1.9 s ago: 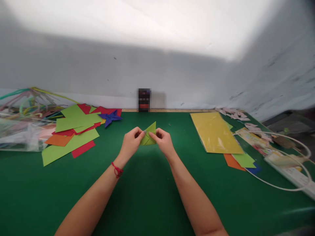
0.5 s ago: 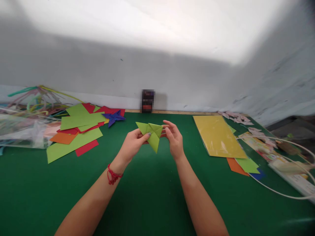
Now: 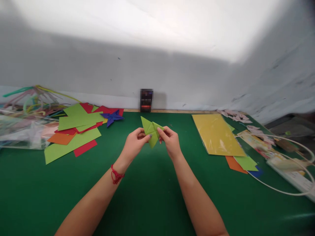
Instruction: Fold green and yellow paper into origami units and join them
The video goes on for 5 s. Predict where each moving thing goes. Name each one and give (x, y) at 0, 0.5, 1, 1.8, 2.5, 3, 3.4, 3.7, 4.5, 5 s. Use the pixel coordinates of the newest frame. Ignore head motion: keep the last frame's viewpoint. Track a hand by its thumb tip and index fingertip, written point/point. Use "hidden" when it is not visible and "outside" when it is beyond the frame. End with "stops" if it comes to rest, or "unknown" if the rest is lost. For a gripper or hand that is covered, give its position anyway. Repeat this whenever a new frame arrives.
folded green origami paper: (152, 131) (154, 130) (155, 129) (155, 136) (156, 136) (158, 134) (156, 135) (154, 138) (159, 136) (158, 142)
left hand: (152, 135)/(151, 133) (147, 134)/(150, 131) (149, 135)/(154, 133) (150, 132)/(148, 130) (154, 136)/(150, 135) (153, 133)/(154, 133) (152, 134)/(152, 135) (151, 131)/(148, 139) (157, 138)/(154, 142) (154, 142)/(151, 145)
right hand: (159, 130)/(159, 135) (165, 127)/(158, 121) (163, 128)/(160, 123) (158, 130)/(156, 134) (157, 132)/(157, 138) (159, 131)/(161, 136) (156, 132)/(156, 136) (154, 134)/(155, 139) (160, 132)/(160, 137) (156, 139)/(158, 140)

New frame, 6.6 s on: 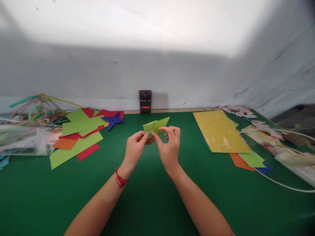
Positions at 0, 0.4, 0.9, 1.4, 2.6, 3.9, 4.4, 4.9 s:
left hand: (150, 133)/(152, 135) (150, 134)/(152, 134) (146, 132)/(151, 132) (144, 130)/(148, 131) stops
right hand: (156, 133)/(161, 127) (153, 133)/(156, 133) (151, 135)/(152, 137) (152, 136)/(152, 140) (152, 136)/(152, 141) (152, 135)/(150, 137) stops

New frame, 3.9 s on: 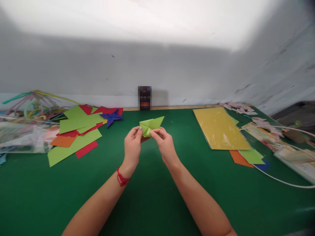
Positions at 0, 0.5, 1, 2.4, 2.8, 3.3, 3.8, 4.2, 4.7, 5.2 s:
folded green origami paper: (149, 127) (150, 126) (151, 128) (153, 126) (155, 138) (154, 137) (154, 137) (154, 136) (152, 138) (148, 139)
left hand: (143, 128)/(146, 128) (142, 127)/(146, 127) (144, 128)/(148, 127) (149, 131)/(149, 124) (152, 138)/(153, 134) (151, 135)/(150, 133) (151, 135)/(151, 133) (151, 132)/(151, 131) (151, 133)/(151, 132) (148, 133)/(148, 133)
right hand: (151, 132)/(149, 134) (150, 133)/(149, 134) (150, 133)/(149, 136) (155, 129)/(150, 133) (155, 131)/(153, 132) (155, 129)/(153, 132) (155, 129)/(154, 131) (158, 127)/(157, 125) (156, 129)/(155, 129) (154, 131)/(153, 133)

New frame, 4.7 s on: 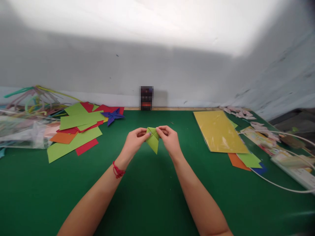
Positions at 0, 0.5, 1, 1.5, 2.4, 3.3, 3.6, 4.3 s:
folded green origami paper: (153, 138) (149, 139) (150, 139) (150, 139) (150, 139) (149, 142) stops
left hand: (152, 133)/(152, 132) (150, 133)/(149, 133) (150, 133)/(151, 132) (150, 133)/(151, 133) (149, 133)/(151, 134) stops
right hand: (157, 129)/(156, 129) (155, 131)/(154, 133) (156, 131)/(155, 133) (156, 133)/(156, 134) (156, 135)/(155, 137) (153, 136)/(152, 138) stops

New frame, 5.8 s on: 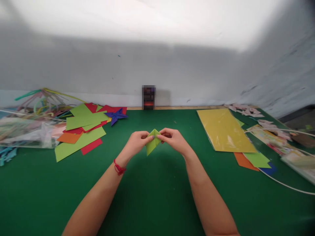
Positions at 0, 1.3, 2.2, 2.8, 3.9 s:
folded green origami paper: (153, 140) (159, 122) (152, 129) (153, 130) (161, 127)
left hand: (154, 135)/(150, 143) (145, 127)/(144, 117) (155, 132)/(154, 129) (154, 132)/(152, 128) (146, 128)/(146, 126)
right hand: (158, 136)/(157, 137) (165, 126)/(167, 115) (158, 132)/(157, 132) (157, 133)/(154, 131) (162, 127)/(161, 126)

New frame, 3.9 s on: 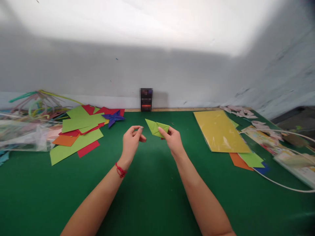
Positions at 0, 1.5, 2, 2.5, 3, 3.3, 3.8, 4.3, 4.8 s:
folded green origami paper: (158, 129) (157, 136) (156, 141) (152, 131) (152, 133) (151, 135) (152, 138) (152, 140) (147, 130)
left hand: (143, 130)/(143, 128) (157, 140)/(152, 140) (153, 145)/(152, 143) (152, 135)/(150, 138) (150, 131)/(151, 139) (153, 144)/(155, 138) (155, 147)/(160, 146) (152, 141)/(149, 143) (145, 132)/(146, 133)
right hand: (160, 129)/(158, 128) (163, 126)/(158, 138) (152, 139)/(160, 145) (151, 138)/(153, 135) (153, 136)/(153, 136) (153, 140)/(152, 138) (155, 144)/(152, 141) (155, 145)/(152, 143) (150, 136)/(152, 133)

